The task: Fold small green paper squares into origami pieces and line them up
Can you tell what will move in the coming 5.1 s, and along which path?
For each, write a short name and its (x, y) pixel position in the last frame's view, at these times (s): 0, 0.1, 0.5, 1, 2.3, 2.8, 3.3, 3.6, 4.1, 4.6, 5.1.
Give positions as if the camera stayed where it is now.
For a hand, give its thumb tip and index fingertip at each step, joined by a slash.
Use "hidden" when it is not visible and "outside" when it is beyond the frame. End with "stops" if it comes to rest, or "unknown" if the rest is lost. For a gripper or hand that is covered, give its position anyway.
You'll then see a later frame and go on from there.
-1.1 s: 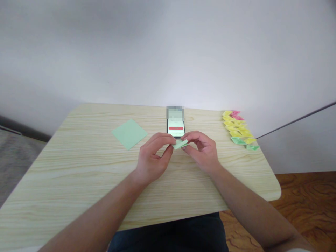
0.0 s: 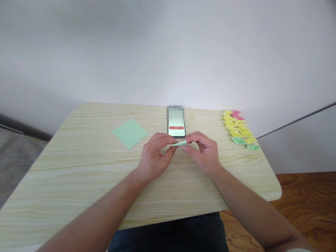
folded green origami paper: (180, 143) (180, 144) (180, 143) (179, 145) (178, 140) (179, 139) (182, 148) (176, 146) (179, 140) (180, 145) (183, 155)
left hand: (175, 146)/(180, 143) (177, 147)/(180, 144) (179, 147)/(182, 144) (176, 146)/(180, 144) (172, 137)/(171, 141) (178, 143)/(173, 151) (179, 145)/(176, 154) (176, 140)/(173, 149) (175, 140)/(171, 151) (178, 144)/(177, 147) (183, 150)/(182, 149)
right hand: (183, 148)/(185, 143) (183, 149)/(185, 144) (182, 148)/(184, 137) (183, 149)/(184, 145) (182, 144)/(183, 149) (182, 143)/(183, 148) (184, 141)/(186, 149) (179, 147)/(181, 153) (180, 145)/(182, 152) (185, 143)/(184, 147) (184, 159)/(184, 160)

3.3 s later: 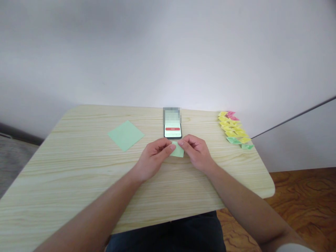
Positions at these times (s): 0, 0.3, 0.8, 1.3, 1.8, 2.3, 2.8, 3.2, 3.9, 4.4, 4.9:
folded green origami paper: (177, 149) (172, 147) (174, 141) (176, 146) (179, 155) (179, 173) (179, 183) (178, 184) (177, 186) stops
left hand: (175, 146)/(172, 155) (171, 141)/(169, 150) (171, 142)/(167, 153) (174, 145)/(173, 148) (178, 151)/(178, 150) (174, 175)/(175, 169) (175, 184)/(175, 180) (175, 190)/(174, 181) (172, 194)/(175, 192) (171, 189)/(172, 188) (170, 188)/(171, 188)
right hand: (180, 142)/(182, 149) (175, 148)/(177, 154) (176, 146)/(178, 153) (181, 144)/(180, 148) (180, 160)/(179, 161) (179, 177)/(180, 185) (185, 193)/(183, 184) (184, 192)/(183, 182) (185, 193)/(180, 188) (183, 186)/(182, 185) (180, 186)/(180, 184)

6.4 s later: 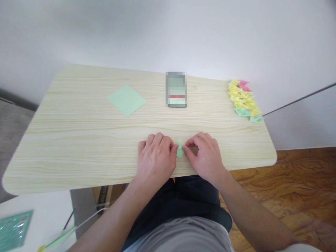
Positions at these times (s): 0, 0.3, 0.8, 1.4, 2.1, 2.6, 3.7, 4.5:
folded green origami paper: (180, 149) (178, 148) (179, 150) (179, 158) (180, 168) (181, 128) (179, 110) (177, 110)
left hand: (175, 146)/(171, 150) (173, 145)/(171, 145) (173, 146)/(179, 142) (175, 172)/(179, 158) (173, 180)/(181, 178) (178, 126)/(175, 127) (176, 111)/(172, 109) (172, 108)/(172, 106)
right hand: (185, 147)/(187, 148) (186, 147)/(185, 146) (189, 148)/(183, 145) (187, 161)/(182, 155) (190, 177)/(182, 169) (183, 130)/(182, 130) (180, 111)/(180, 107) (181, 110)/(179, 107)

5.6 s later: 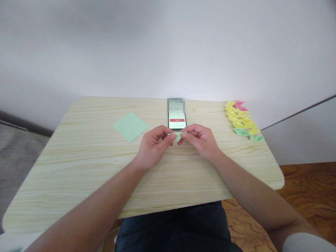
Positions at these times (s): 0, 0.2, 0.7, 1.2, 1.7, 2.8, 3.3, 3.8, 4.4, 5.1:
left hand: (176, 136)/(174, 138) (177, 136)/(175, 140) (178, 137)/(175, 141) (177, 137)/(174, 140) (178, 138)/(174, 143) (174, 133)/(170, 139) (178, 140)/(175, 139) (178, 141)/(175, 145) (175, 138)/(173, 143) (174, 139)/(175, 142)
right hand: (183, 136)/(181, 134) (184, 135)/(182, 136) (184, 135)/(183, 138) (181, 138)/(183, 138) (181, 139)/(182, 140) (184, 136)/(185, 139) (181, 140)/(183, 142) (181, 140)/(182, 140) (183, 137)/(183, 133) (182, 139)/(182, 138)

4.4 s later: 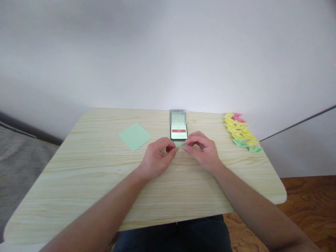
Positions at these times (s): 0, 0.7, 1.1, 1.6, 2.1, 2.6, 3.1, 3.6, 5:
folded green origami paper: (179, 144) (180, 146) (180, 145) (180, 148) stops
left hand: (177, 149)/(175, 153) (176, 149)/(177, 152) (178, 150)/(179, 148) (179, 149)/(179, 145) (178, 152)/(183, 149) (179, 149)/(179, 150) (179, 150)/(179, 153) (179, 151)/(179, 153) (178, 146)/(177, 147)

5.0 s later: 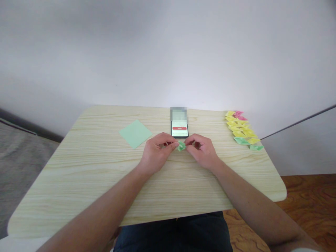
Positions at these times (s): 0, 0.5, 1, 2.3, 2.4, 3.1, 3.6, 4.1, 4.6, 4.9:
folded green origami paper: (181, 146) (183, 148) (184, 153) (181, 146) (181, 146) (183, 144) (181, 141) stops
left hand: (178, 144)/(178, 145) (180, 144)/(179, 143) (182, 147)/(182, 144) (178, 148)/(177, 151) (178, 147)/(177, 151) (178, 148)/(178, 152) (178, 146)/(180, 148) (181, 148)/(183, 144) (181, 146)/(180, 142) (180, 146)/(179, 142)
right hand: (188, 147)/(186, 147) (184, 146)/(185, 142) (182, 149)/(184, 150) (184, 148)/(187, 153) (184, 147)/(187, 153) (184, 147)/(189, 152) (180, 147)/(185, 151) (182, 145)/(186, 146) (185, 142)/(187, 141) (185, 142)/(186, 142)

